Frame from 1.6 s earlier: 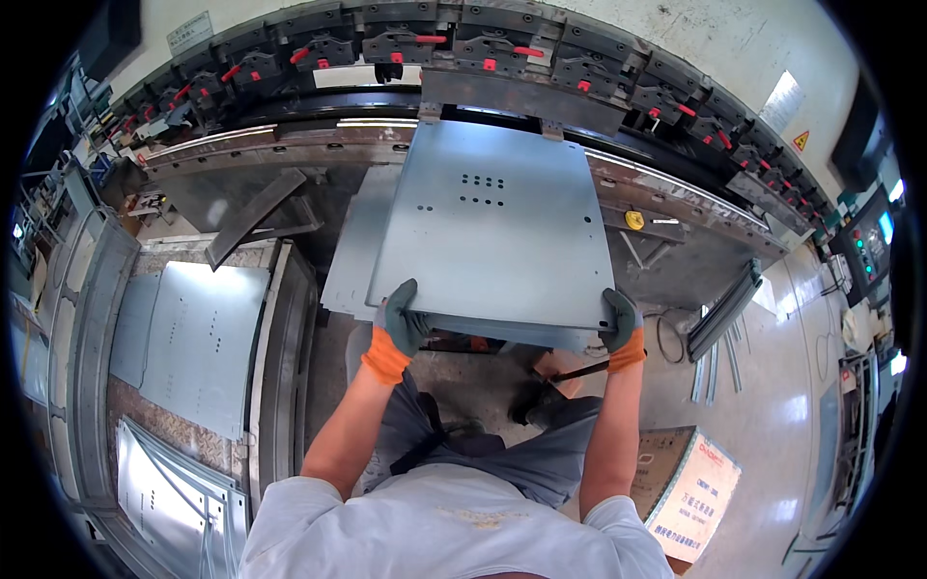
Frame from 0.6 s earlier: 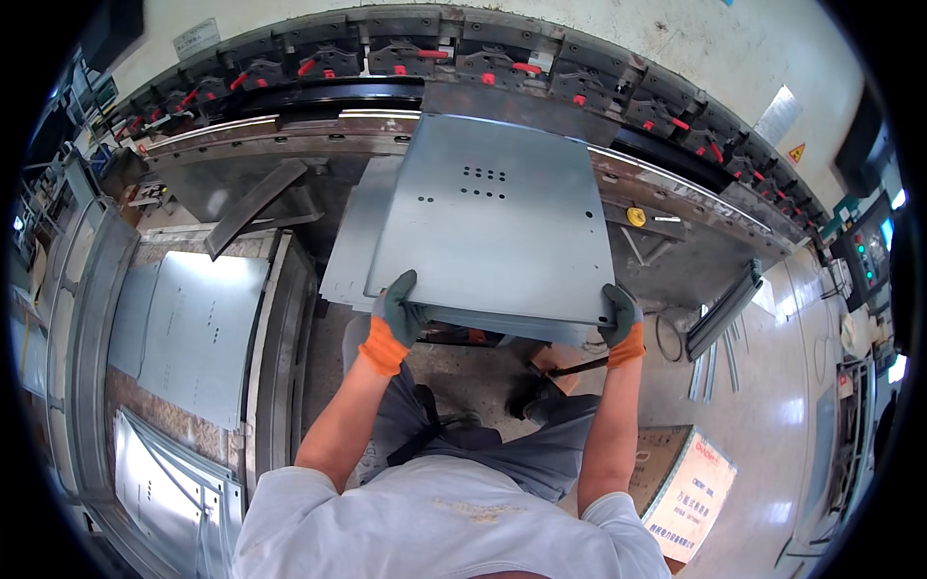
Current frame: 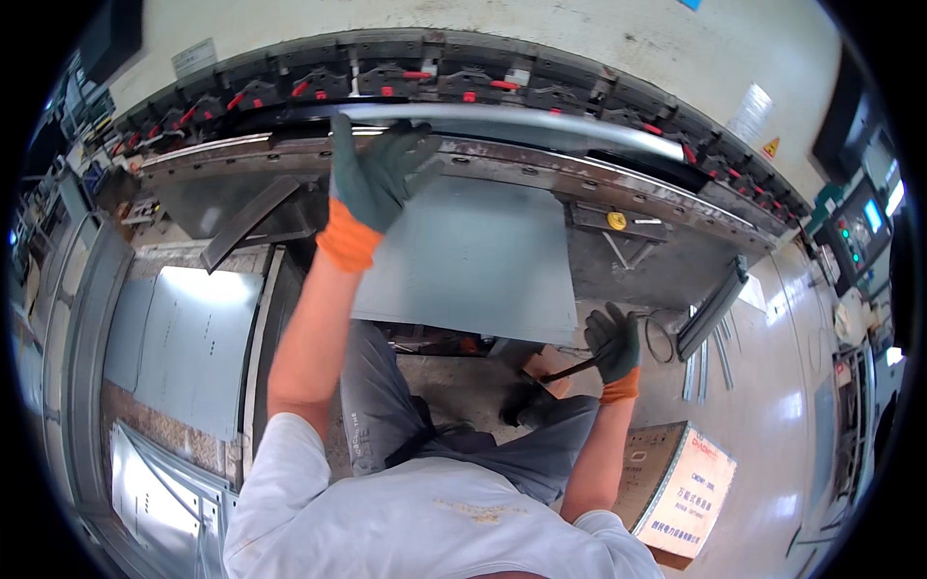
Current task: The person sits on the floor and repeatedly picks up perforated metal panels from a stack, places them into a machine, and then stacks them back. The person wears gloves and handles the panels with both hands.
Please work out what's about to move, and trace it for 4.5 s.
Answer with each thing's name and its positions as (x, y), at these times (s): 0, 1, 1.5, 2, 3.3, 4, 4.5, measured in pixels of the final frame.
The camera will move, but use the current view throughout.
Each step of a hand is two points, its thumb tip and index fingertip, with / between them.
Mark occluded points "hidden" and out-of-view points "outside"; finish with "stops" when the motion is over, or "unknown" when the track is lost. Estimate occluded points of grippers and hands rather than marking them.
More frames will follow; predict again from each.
metal panel with clustered holes: (507, 127) (516, 129) (512, 131) (487, 193) (469, 218) (493, 204) (492, 203)
left hand: (338, 116)/(414, 122) (369, 98)/(410, 107) (366, 99)/(407, 108) (368, 181)/(392, 182) (393, 258)/(409, 252) (437, 244)/(453, 242) (437, 248)/(453, 244)
right hand: (634, 316)/(610, 305) (582, 346)/(563, 343) (575, 347)/(558, 341) (555, 351)/(537, 339) (579, 290)/(583, 273) (625, 254)/(611, 245) (619, 257)/(611, 247)

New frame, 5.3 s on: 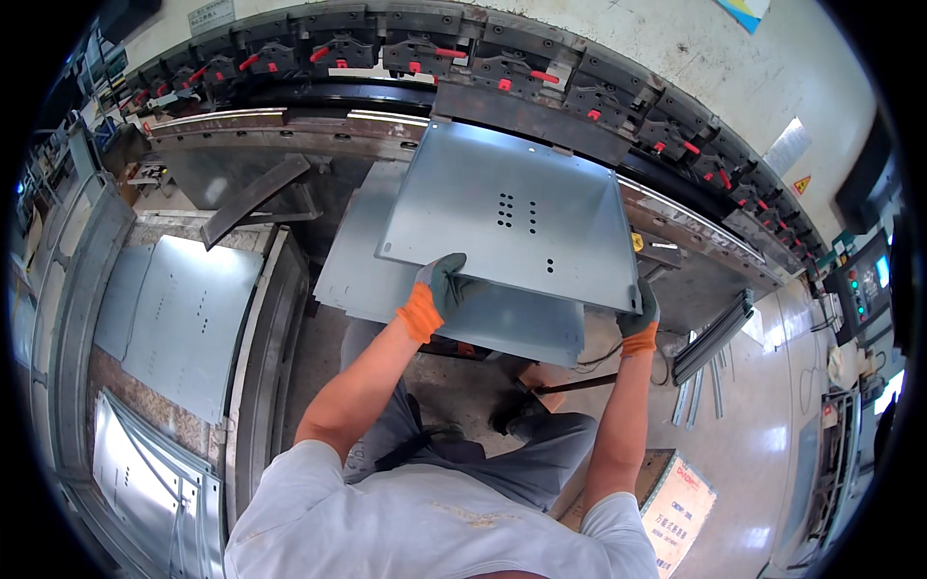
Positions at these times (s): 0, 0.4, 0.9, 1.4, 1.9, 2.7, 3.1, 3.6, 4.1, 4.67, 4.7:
metal panel with clustered holes: (517, 211) (515, 213) (518, 212) (508, 213) (535, 142) (528, 140) (524, 138) (517, 141) (497, 169) (163, 288) (157, 281)
left hand: (458, 256)/(477, 257) (457, 256)/(473, 257) (462, 257)/(475, 257) (451, 244)/(467, 244) (508, 120)/(529, 133) (577, 152)/(575, 108) (559, 136)/(565, 116) (557, 144)/(564, 129) (544, 164)/(551, 152) (179, 209)/(159, 187) (153, 231)/(135, 212)
right hand: (629, 291)/(638, 275) (641, 284)/(634, 271) (631, 292)/(638, 276) (656, 272)/(635, 262) (640, 387)/(622, 377) (597, 413)/(577, 405) (595, 412)/(576, 405) (593, 413)/(575, 405) (589, 408)/(571, 401) (558, 382)/(540, 382) (554, 379)/(536, 379)

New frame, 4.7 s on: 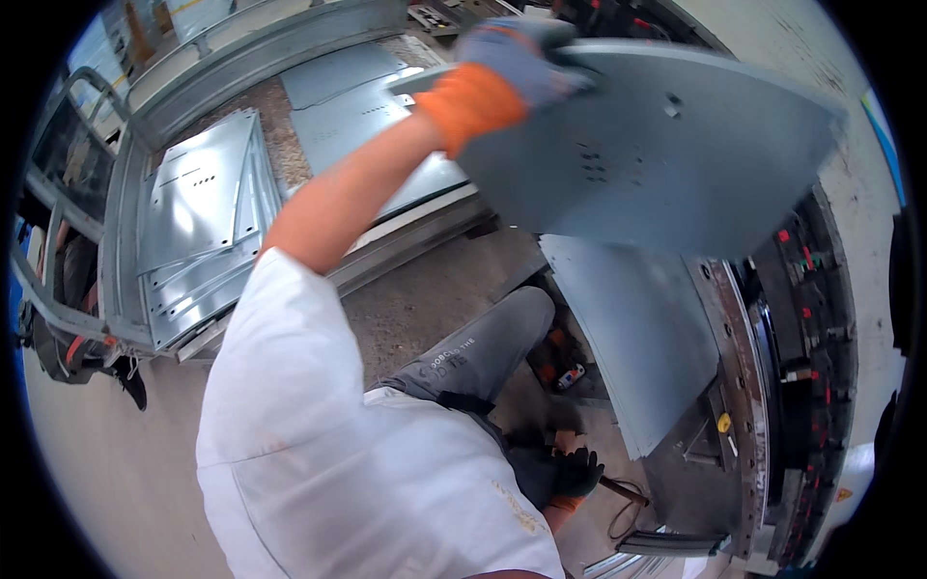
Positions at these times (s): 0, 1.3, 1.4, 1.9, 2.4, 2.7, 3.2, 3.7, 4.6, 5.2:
metal panel with clustered holes: (637, 145) (210, 190) (215, 180) (324, 230) stops
metal panel with slot and long row of holes: (637, 330) (637, 330) (637, 330) (650, 330) (644, 383) (644, 408) (680, 336) stops
left hand: (577, 85)/(562, 52) (242, 200)/(220, 198) (288, 179)/(274, 166) (596, 310)/(612, 276) (558, 398)/(586, 371) (566, 292)/(565, 302) (597, 292)/(606, 284) (631, 313)/(636, 317) (631, 317)/(635, 321) (625, 319)/(628, 319)
right hand: (599, 463)/(590, 451) (562, 461)/(564, 457) (558, 463)/(559, 459) (577, 436)/(574, 423) (586, 429)/(588, 421) (599, 472)/(610, 463) (683, 441)/(682, 426) (684, 482)/(690, 444) (670, 460)/(673, 453) (669, 460)/(671, 454)

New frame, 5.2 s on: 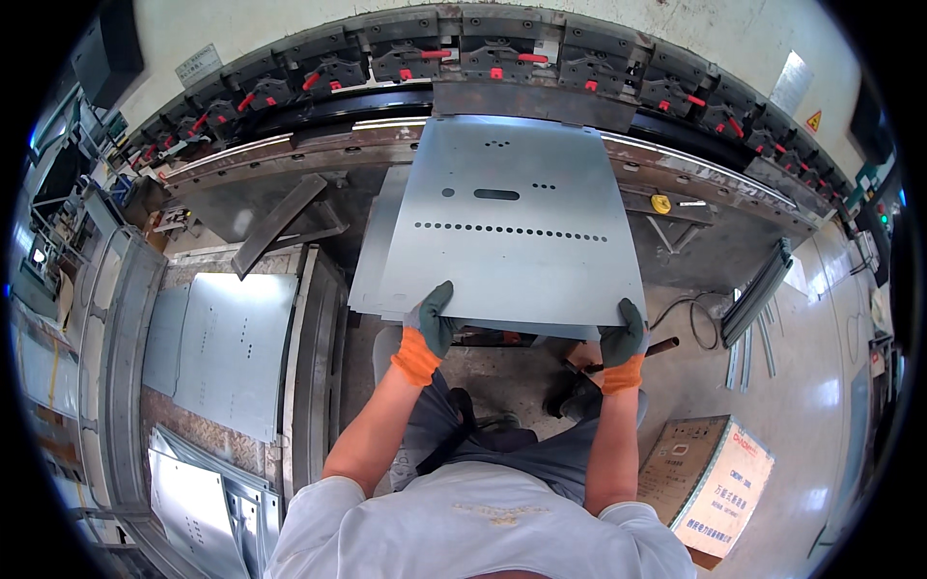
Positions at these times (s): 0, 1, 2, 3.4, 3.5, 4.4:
metal panel with slot and long row of holes: (514, 217) (537, 74) (520, 87) (610, 254) (613, 246) (532, 196)
left hand: (444, 286)/(451, 279) (378, 1)/(446, 39) (343, 39)/(415, 64) (535, 259)/(566, 260) (497, 217)/(523, 216) (437, 240)/(458, 232)
right hand: (629, 306)/(625, 299) (633, 336)/(614, 317) (609, 350)/(598, 331) (621, 378)/(636, 364) (633, 378)/(642, 364) (653, 262)/(647, 245)

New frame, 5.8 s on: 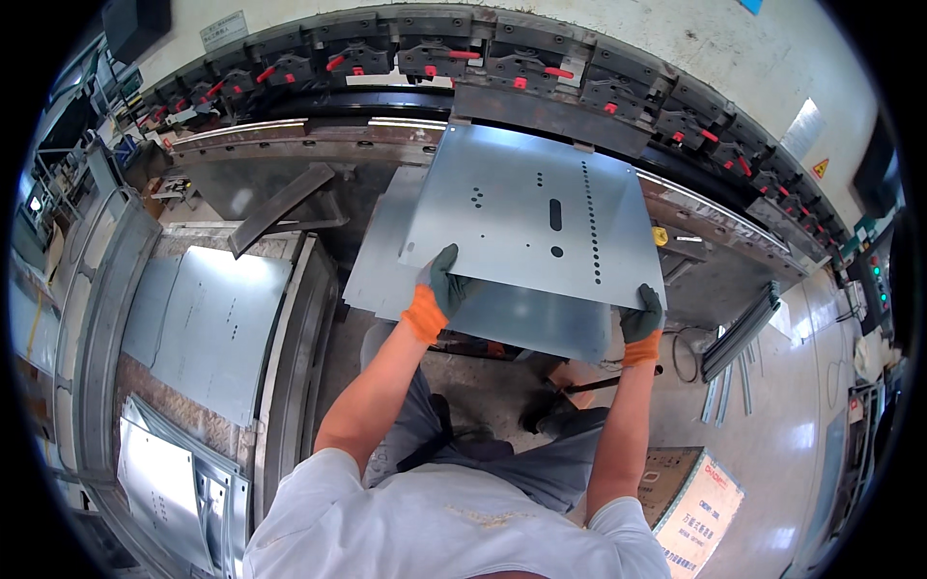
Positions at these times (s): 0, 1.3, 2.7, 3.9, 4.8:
metal panel with slot and long row of holes: (539, 213) (577, 136) (581, 136) (616, 293) (524, 226)
left hand: (451, 248)/(471, 244) (468, 86)/(500, 102) (425, 90)/(461, 92) (477, 236)/(498, 242) (424, 283)/(434, 273)
right hand: (646, 288)/(644, 275) (635, 360)/(613, 344) (580, 395)/(566, 391) (614, 396)/(621, 380) (660, 319)/(622, 291)

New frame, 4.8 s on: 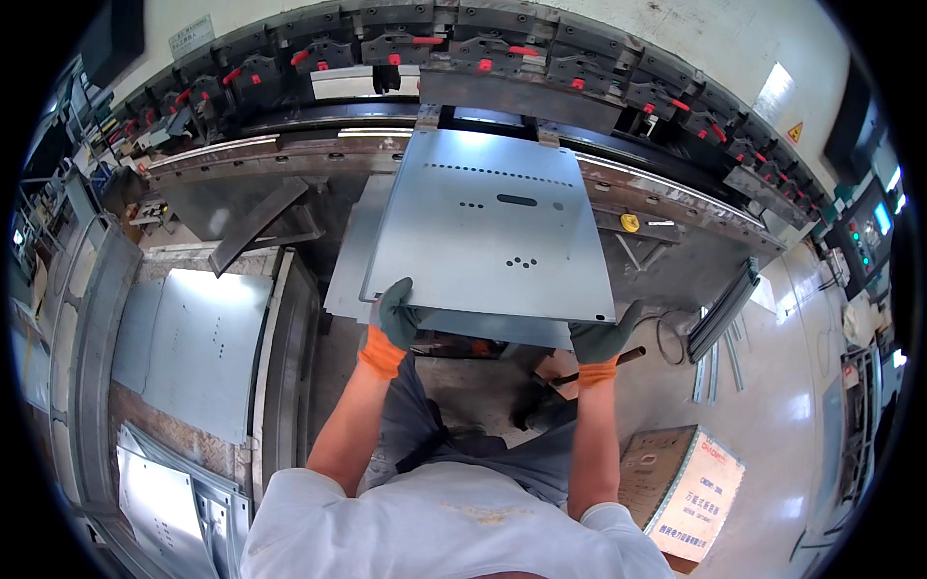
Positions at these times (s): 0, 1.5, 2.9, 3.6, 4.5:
metal panel with slot and long row of holes: (495, 220) (500, 221) (533, 120) (538, 120) (588, 256)
left hand: (402, 282)/(412, 272) (411, 286)/(419, 276) (347, 92)/(420, 108) (424, 130)/(439, 117) (515, 286)/(548, 305)
right hand: (638, 300)/(597, 276) (617, 300)/(608, 290) (601, 343)/(573, 328) (590, 349)/(569, 335) (543, 388)/(569, 358)

